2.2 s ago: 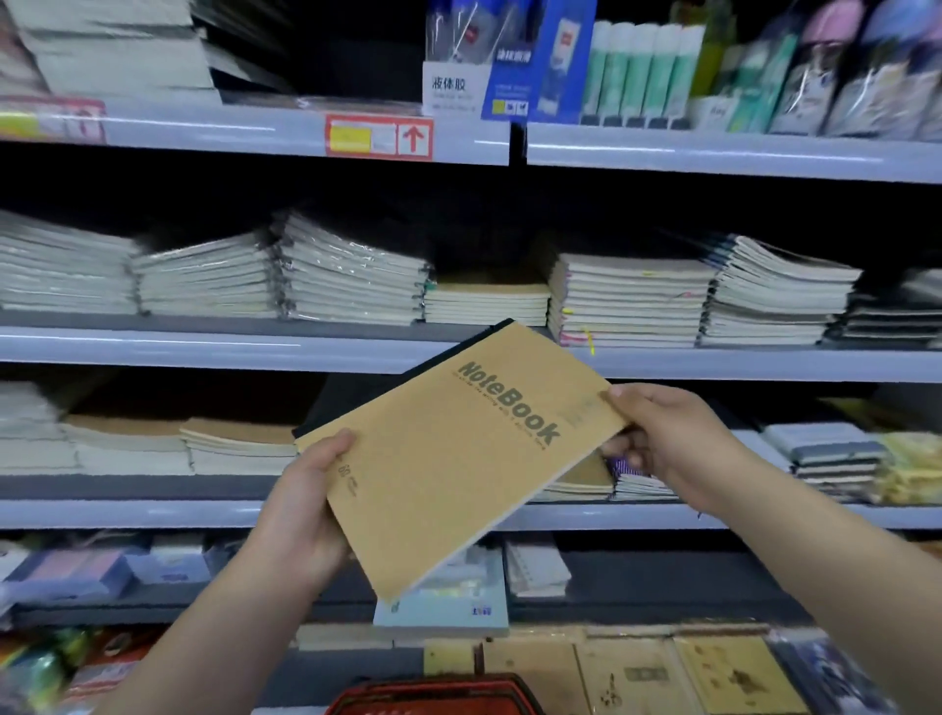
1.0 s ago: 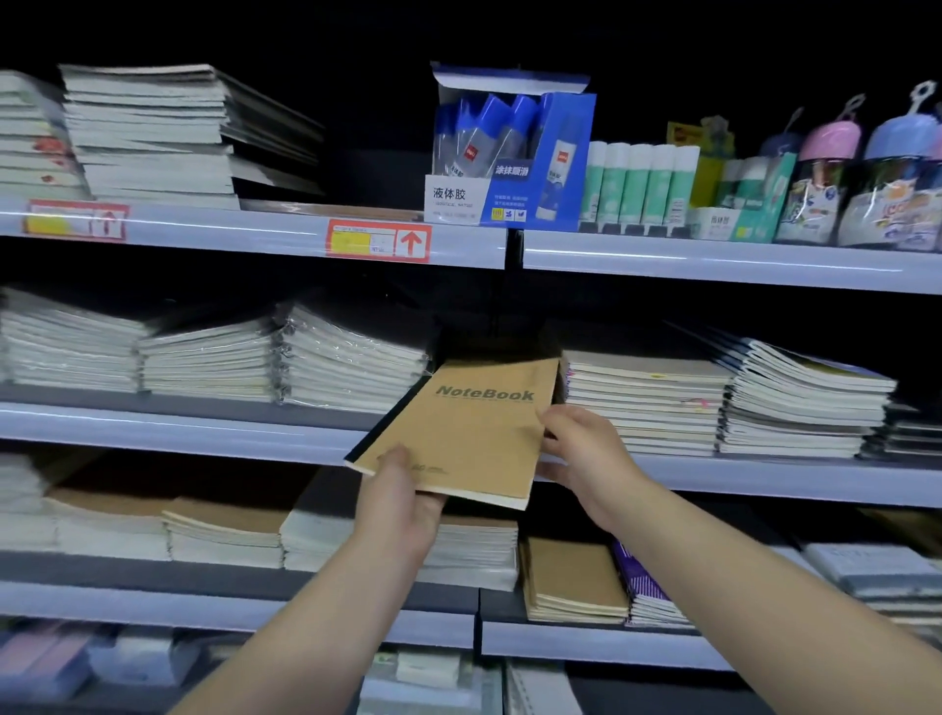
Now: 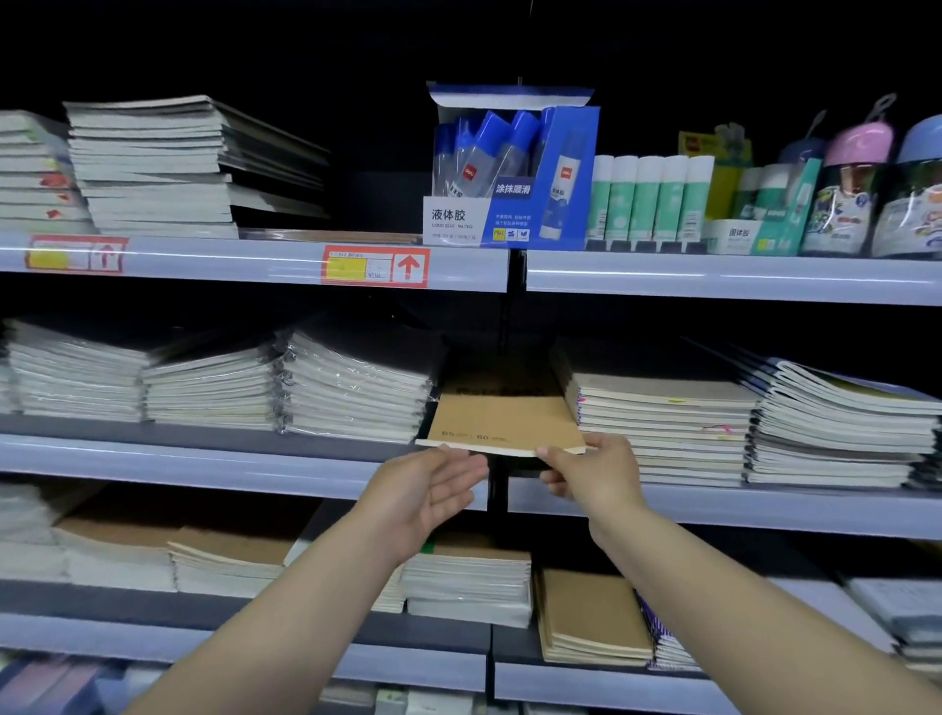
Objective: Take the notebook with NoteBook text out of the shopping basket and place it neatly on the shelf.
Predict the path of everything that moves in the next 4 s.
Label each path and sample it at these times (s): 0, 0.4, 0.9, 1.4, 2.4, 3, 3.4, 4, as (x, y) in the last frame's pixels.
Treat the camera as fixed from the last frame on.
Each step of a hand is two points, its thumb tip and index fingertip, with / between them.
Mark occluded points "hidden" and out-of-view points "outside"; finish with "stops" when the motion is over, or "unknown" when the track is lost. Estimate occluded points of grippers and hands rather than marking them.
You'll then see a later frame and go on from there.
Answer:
kraft NoteBook with black spine: (500, 413) (502, 401) (498, 384) (490, 390) (490, 390) hidden hidden hidden
left hand: (451, 451)/(472, 456) (458, 415)/(479, 431) (427, 381)/(466, 412) (419, 393)/(463, 417) (311, 523)/(375, 541) outside outside outside
right hand: (538, 449)/(570, 441) (547, 438)/(544, 433) (527, 396)/(511, 406) (530, 357)/(516, 387) (460, 491)/(443, 517) (457, 666)/(436, 703) outside outside

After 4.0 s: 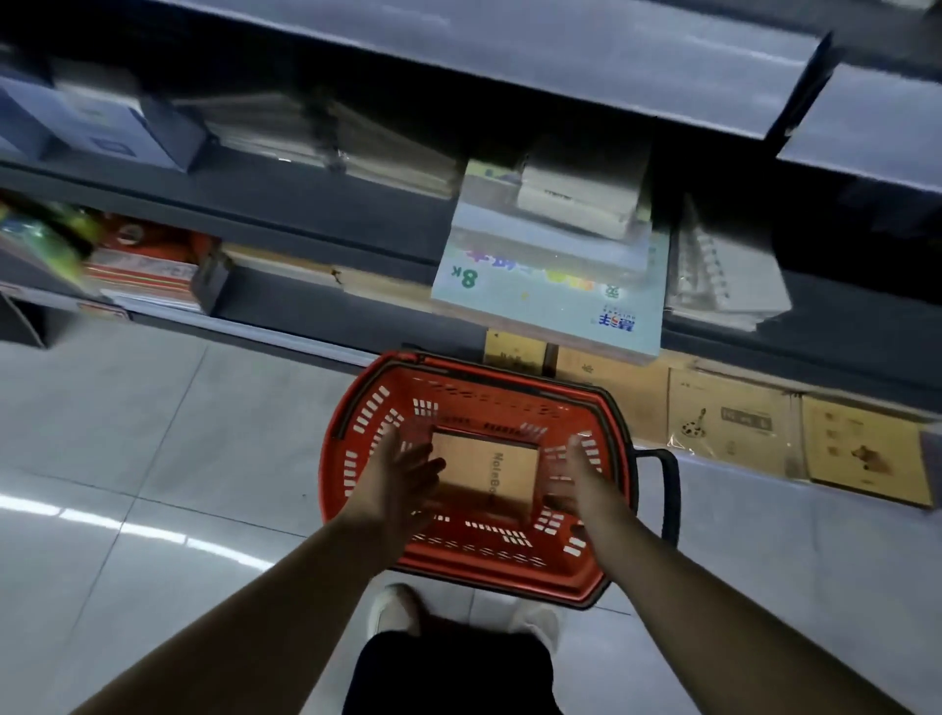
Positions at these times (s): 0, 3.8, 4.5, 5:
kraft NoteBook with black spine: (483, 476) (529, 450) (668, 413) outside
left hand: (394, 420)/(439, 445) (440, 440)/(444, 424) (457, 350)/(497, 324) unknown
right hand: (570, 434)/(538, 464) (642, 453)/(636, 457) outside unknown

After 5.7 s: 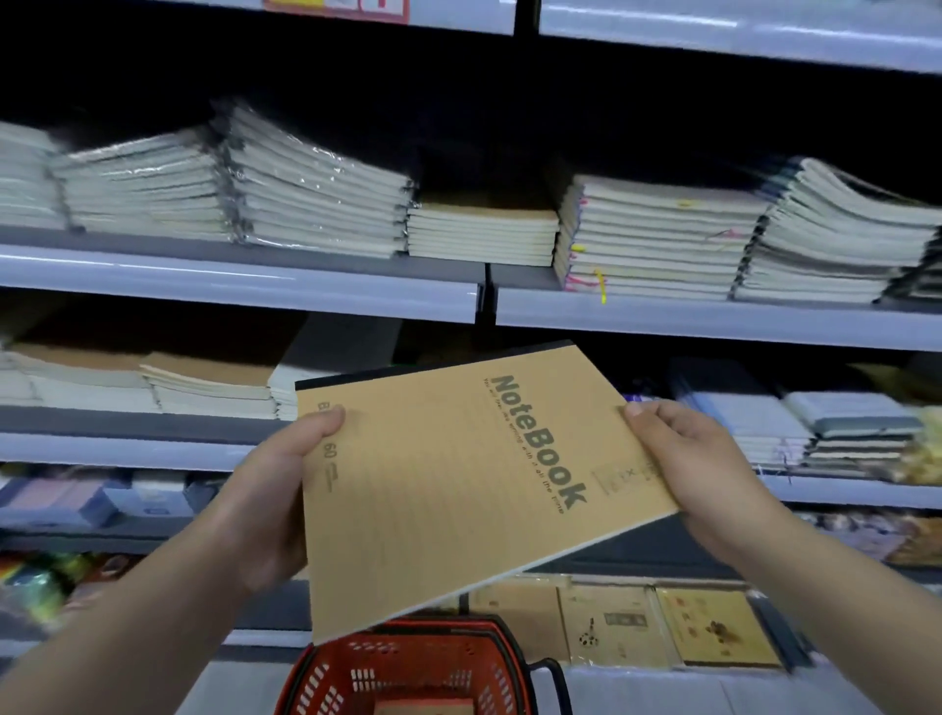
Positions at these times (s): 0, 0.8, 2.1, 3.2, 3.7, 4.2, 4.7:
kraft NoteBook with black spine: (471, 479) (427, 294) (486, 223) (490, 194) (488, 184) (489, 182) (477, 174)
left hand: (349, 408)/(378, 442) (319, 301)/(350, 297) (479, 245)/(490, 253) (417, 222)/(417, 214) (429, 211)/(439, 209) (426, 210)/(433, 209) (377, 179)/(427, 204)
right hand: (625, 403)/(610, 427) (544, 269)/(529, 263) (554, 230)/(565, 217) (524, 236)/(529, 239) (485, 230)/(510, 219) (473, 227)/(505, 215) (544, 140)/(519, 176)

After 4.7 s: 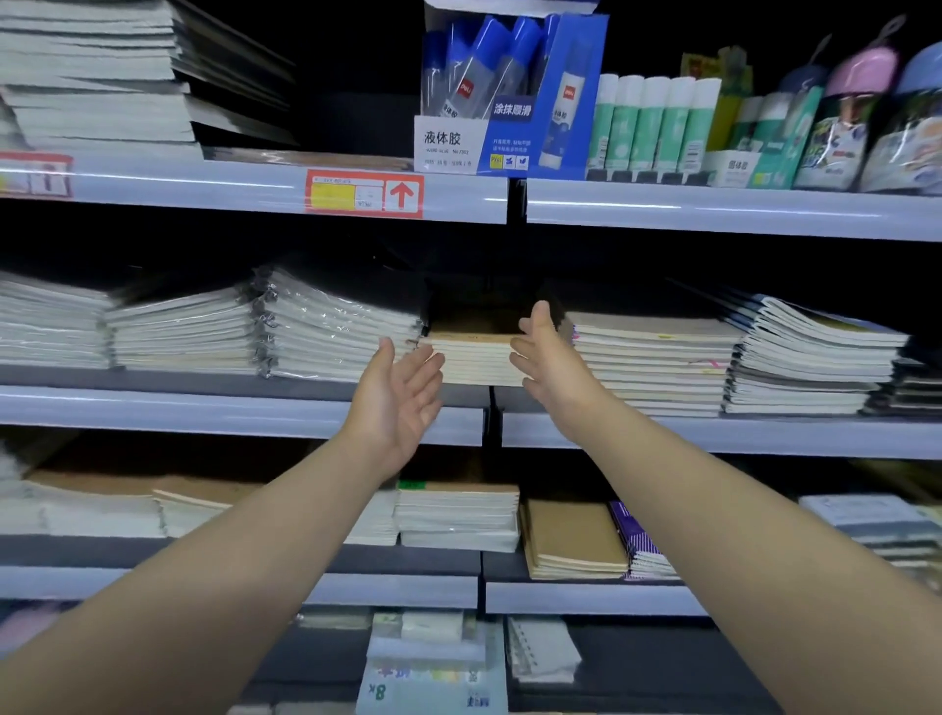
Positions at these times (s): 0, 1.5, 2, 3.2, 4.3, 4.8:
left hand: (391, 335)/(435, 348) (360, 689)/(392, 707) outside outside unknown
right hand: (535, 300)/(515, 322) (466, 649)/(439, 679) outside outside unknown

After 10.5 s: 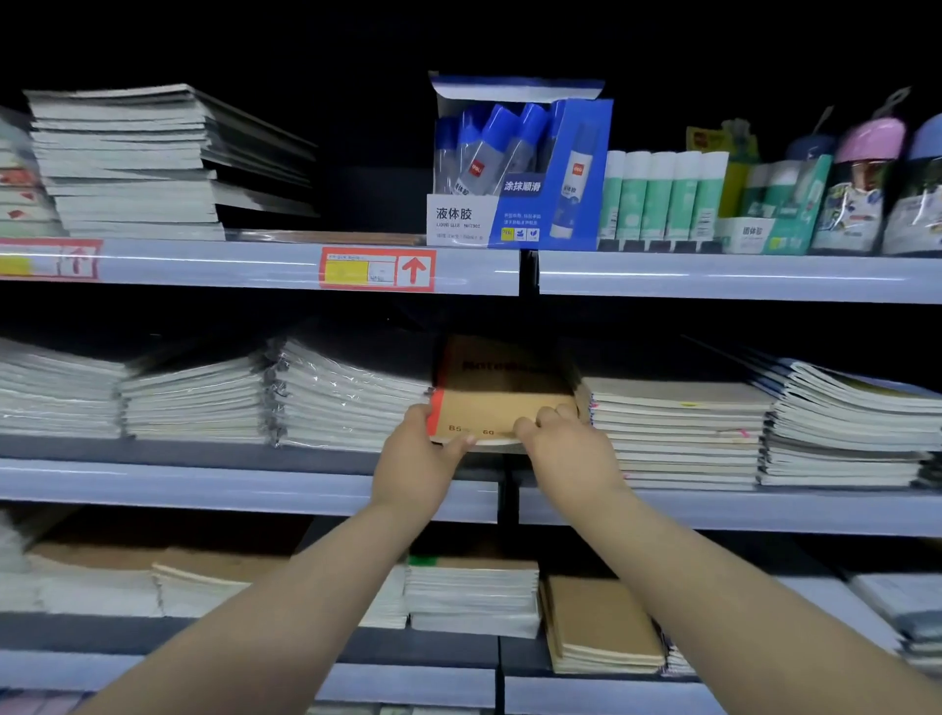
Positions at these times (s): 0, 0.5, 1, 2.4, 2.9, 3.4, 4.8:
left hand: (469, 428)/(432, 405) (461, 399)/(430, 392) (450, 397)/(435, 379) (388, 684)/(424, 709) outside outside outside
right hand: (553, 447)/(524, 421) (551, 422)/(526, 398) (507, 423)/(519, 392) (478, 682)/(471, 684) outside outside outside

